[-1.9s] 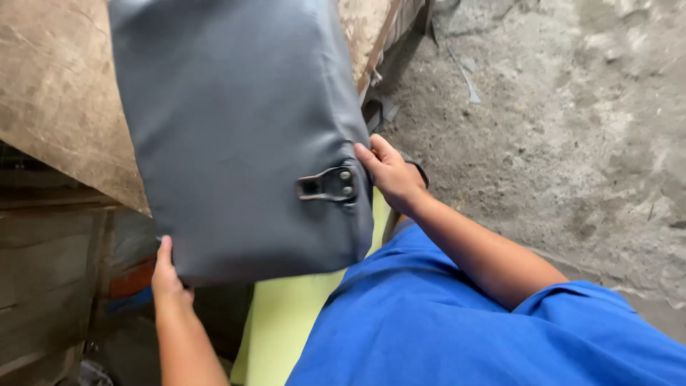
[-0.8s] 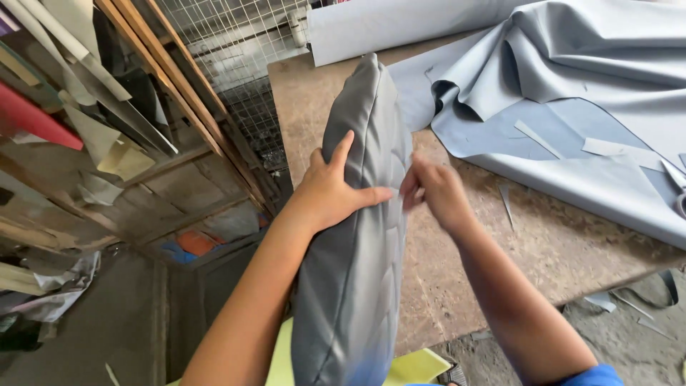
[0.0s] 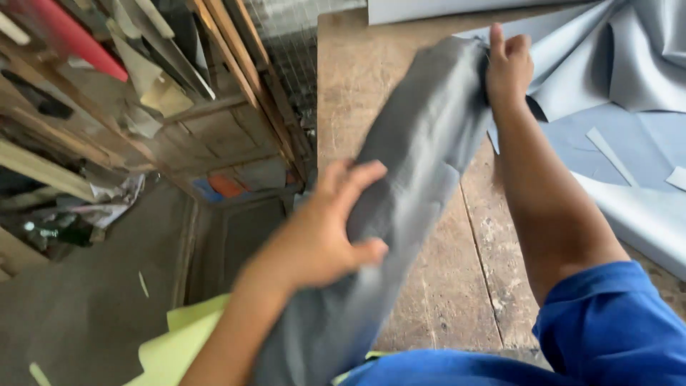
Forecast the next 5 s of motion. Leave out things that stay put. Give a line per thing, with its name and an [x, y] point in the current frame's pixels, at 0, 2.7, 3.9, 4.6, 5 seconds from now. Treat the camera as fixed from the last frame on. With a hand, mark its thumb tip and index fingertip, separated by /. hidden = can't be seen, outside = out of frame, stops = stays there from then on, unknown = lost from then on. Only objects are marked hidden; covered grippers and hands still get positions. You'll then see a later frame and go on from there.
grey vinyl-covered seat cushion with metal bracket: [391, 220] [360, 247] [342, 220] [331, 224] [303, 225]
left hand: [382, 251]/[383, 171] [255, 304]/[281, 303] [284, 170]/[308, 153] [296, 210]/[299, 201] [277, 224]/[273, 238]
right hand: [498, 26]/[505, 51] [313, 145]/[325, 112] [271, 117]/[272, 90] [258, 112]/[254, 92] [254, 159]/[237, 134]

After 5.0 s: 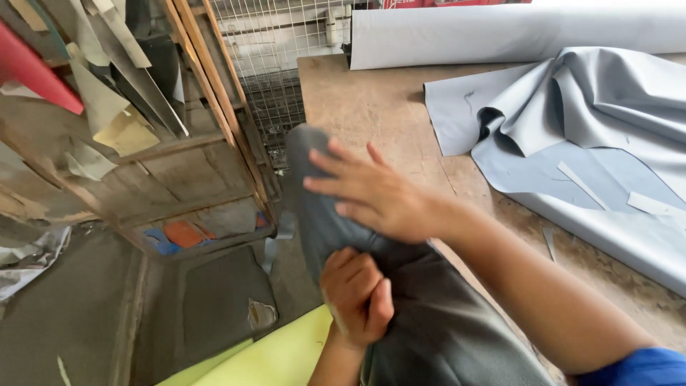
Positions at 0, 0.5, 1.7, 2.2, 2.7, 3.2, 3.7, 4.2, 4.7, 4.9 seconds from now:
grey vinyl-covered seat cushion with metal bracket: [407, 279] [419, 275] [464, 307] [433, 300] [429, 282] [383, 313] [414, 355] [414, 330] [415, 379] outside
left hand: [385, 281]/[370, 298] [393, 273]/[380, 285] [488, 371]/[478, 339] outside outside outside [374, 344]/[427, 303] [419, 341]/[449, 297] [459, 299]/[474, 300] [464, 317]/[445, 306]
right hand: [334, 208]/[304, 181] [350, 226]/[315, 214] [509, 347]/[510, 359] outside outside outside outside outside outside outside

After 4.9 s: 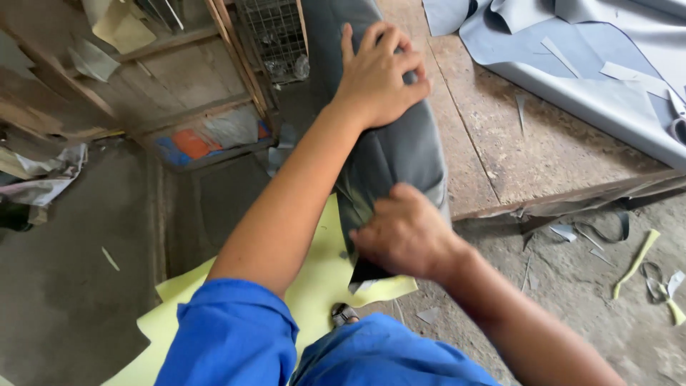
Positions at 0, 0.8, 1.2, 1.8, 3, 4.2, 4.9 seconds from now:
grey vinyl-covered seat cushion with metal bracket: [384, 129] [289, 171] [296, 169] [381, 169] [412, 131] [408, 118] [396, 117]
left hand: [430, 83]/[418, 86] [246, 176]/[227, 128] [230, 215]/[220, 191] [342, 234]/[332, 201] [347, 148]/[329, 148] [338, 147]/[338, 144] [353, 169]/[336, 168]
right hand: [350, 235]/[367, 245] [432, 212]/[422, 224] [391, 156]/[382, 174] [414, 120]/[423, 99] [320, 126]/[322, 115] [358, 154]/[352, 152] [357, 157]/[342, 152]

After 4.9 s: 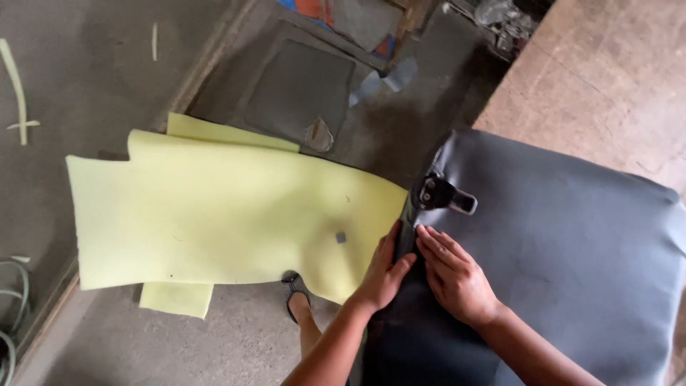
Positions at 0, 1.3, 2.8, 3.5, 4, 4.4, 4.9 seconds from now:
grey vinyl-covered seat cushion with metal bracket: [525, 273] outside [555, 365] outside outside [547, 383] [545, 381]
left hand: [409, 255]/[396, 221] [414, 245]/[379, 206] [412, 385]/[403, 354] outside outside/[462, 384] outside/[461, 365] outside/[459, 361]
right hand: [426, 262]/[416, 239] outside outside outside outside outside outside

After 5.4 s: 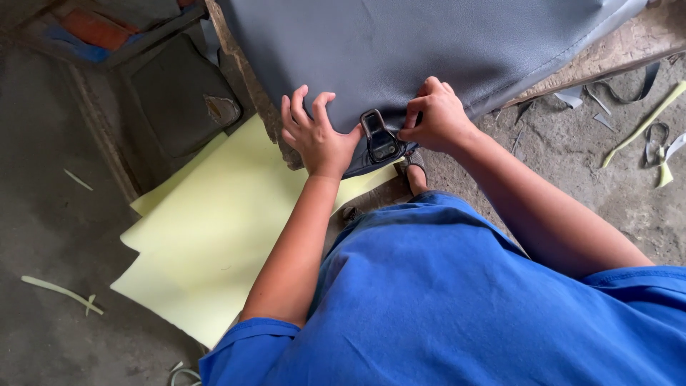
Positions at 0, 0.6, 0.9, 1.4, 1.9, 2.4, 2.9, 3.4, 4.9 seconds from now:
grey vinyl-covered seat cushion with metal bracket: [407, 45] [406, 47] [404, 48] [404, 44] [407, 44] [413, 42] [407, 41] [385, 51] [379, 47]
left hand: [362, 122]/[330, 99] [364, 134]/[326, 89] [361, 132]/[329, 89] [365, 149]/[334, 89] [365, 146]/[335, 88] [400, 174]/[369, 115] [390, 157]/[366, 112] [391, 154]/[367, 116] [360, 174]/[354, 130]
right hand: [396, 134]/[409, 128] [399, 134]/[407, 123] [397, 136]/[408, 124] [396, 134]/[409, 121] [404, 137]/[407, 119] [416, 157]/[413, 121] [415, 162]/[433, 161] [398, 155]/[402, 158] [468, 126]/[427, 137]

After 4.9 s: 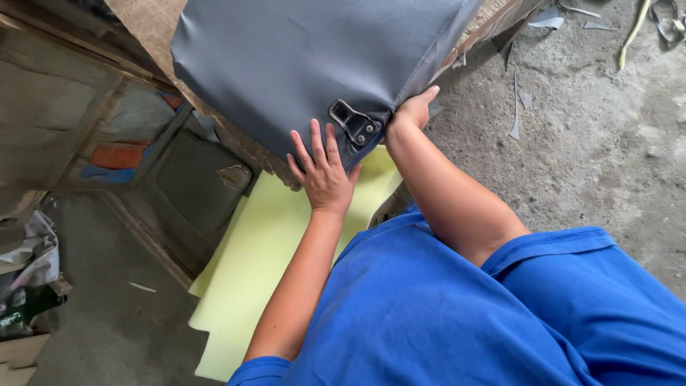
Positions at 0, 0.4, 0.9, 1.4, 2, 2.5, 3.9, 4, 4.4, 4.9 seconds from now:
grey vinyl-covered seat cushion with metal bracket: [322, 48] [332, 33] [336, 19] [340, 17] [343, 22] [343, 26] [343, 30] [345, 28] [345, 27] [348, 15]
left hand: [358, 167]/[329, 126] [353, 157]/[328, 130] [353, 151]/[330, 123] [372, 172]/[333, 127] [365, 170]/[334, 128] [363, 168]/[335, 127] [353, 145]/[285, 129] [350, 142]/[287, 132] [348, 140]/[286, 130] [350, 145]/[287, 132]
right hand: [433, 77]/[406, 108] [443, 58]/[425, 81] [375, 119]/[378, 96] [379, 118]/[385, 106] [377, 120]/[387, 110] [382, 127]/[392, 117] [380, 120]/[391, 108] [376, 117]/[389, 105] [383, 111]/[385, 83] [375, 103]/[381, 91]

